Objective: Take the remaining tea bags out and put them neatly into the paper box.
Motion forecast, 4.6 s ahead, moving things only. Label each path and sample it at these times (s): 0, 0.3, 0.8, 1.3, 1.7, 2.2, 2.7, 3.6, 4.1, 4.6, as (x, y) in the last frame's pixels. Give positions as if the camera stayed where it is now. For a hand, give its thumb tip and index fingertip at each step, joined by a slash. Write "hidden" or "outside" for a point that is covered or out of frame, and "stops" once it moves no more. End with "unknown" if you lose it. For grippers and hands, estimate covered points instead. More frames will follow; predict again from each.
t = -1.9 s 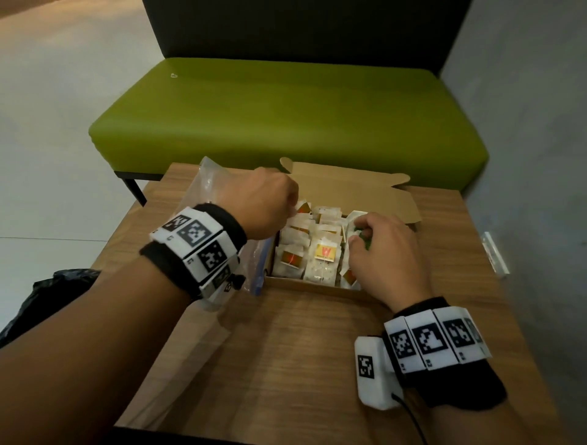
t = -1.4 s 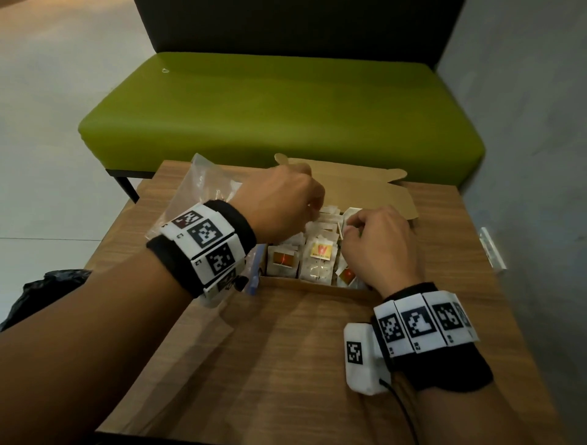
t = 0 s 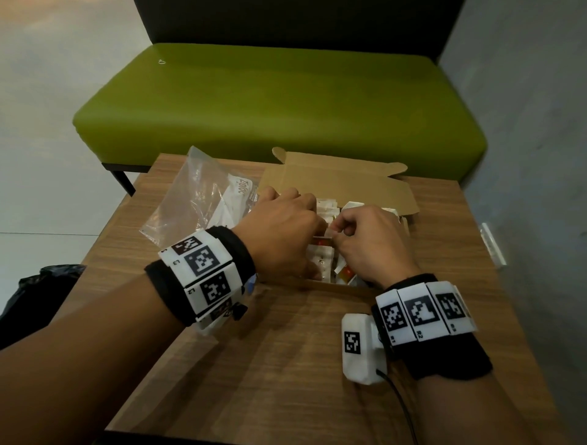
white tea bag with string and orange tag: hidden hidden hidden hidden (389, 229) (376, 214) (334, 160) (337, 197) (330, 152) (327, 148)
left hand: (326, 274)/(318, 235) (320, 259)/(314, 239) (323, 269)/(306, 242) (321, 269)/(326, 225) (337, 223)/(329, 218) (386, 210)/(369, 205) (328, 149)/(321, 150) (350, 176)/(339, 181) (317, 131)/(312, 144) (308, 129)/(308, 141)
right hand: (330, 228)/(328, 233) (327, 226)/(326, 222) (338, 252)/(331, 237) (345, 186)/(347, 201) (388, 152)/(352, 182) (430, 132)/(361, 153) (354, 191)/(342, 201) (361, 164)/(355, 193) (318, 196)/(308, 211) (338, 184)/(331, 206)

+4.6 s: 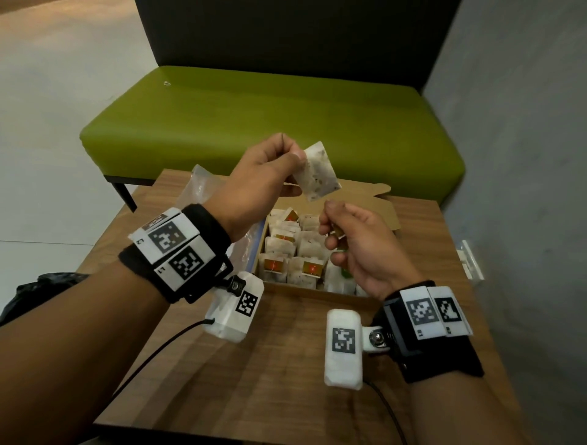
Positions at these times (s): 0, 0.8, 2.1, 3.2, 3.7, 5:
white tea bag with string and orange tag: (316, 172) (302, 175) (300, 186) (307, 226) (297, 270) (310, 268)
left hand: (300, 155)/(300, 166) (295, 151)/(295, 163) (302, 169)/(293, 172) (309, 212)/(295, 213) (300, 269)/(301, 259) (301, 264)/(302, 259)
right hand: (326, 202)/(320, 221) (322, 207)/(305, 218) (283, 233)/(277, 229) (306, 228)/(311, 209) (317, 276)/(312, 251) (322, 258)/(323, 242)

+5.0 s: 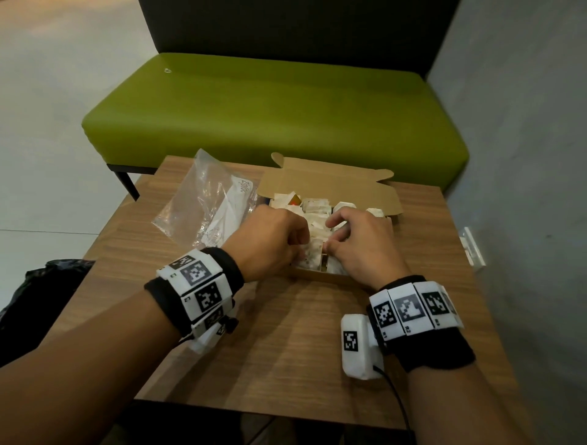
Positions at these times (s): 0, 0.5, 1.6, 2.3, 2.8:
left hand: (304, 247)/(305, 242) (309, 244)/(305, 242) (285, 203)/(285, 191) (266, 218)/(274, 201) (262, 221)/(271, 209)
right hand: (325, 241)/(326, 226) (330, 225)/(324, 220) (326, 218)/(327, 193) (335, 220)/(327, 198) (370, 213)/(370, 200)

